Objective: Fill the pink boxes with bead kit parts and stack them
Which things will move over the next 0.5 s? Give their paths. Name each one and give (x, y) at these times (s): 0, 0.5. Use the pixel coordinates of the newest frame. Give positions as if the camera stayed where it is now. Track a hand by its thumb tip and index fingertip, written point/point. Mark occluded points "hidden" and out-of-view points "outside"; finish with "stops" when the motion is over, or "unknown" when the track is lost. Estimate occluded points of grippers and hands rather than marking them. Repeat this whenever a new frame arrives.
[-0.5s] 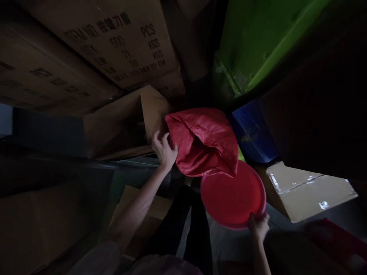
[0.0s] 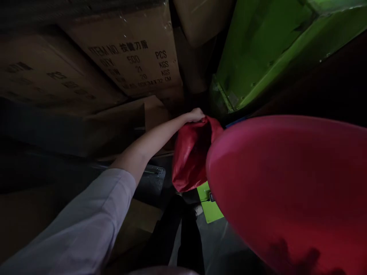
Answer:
pink plastic basin: (225, 181) (226, 153)
left hand: (204, 117)/(204, 120) (201, 144)/(198, 142)

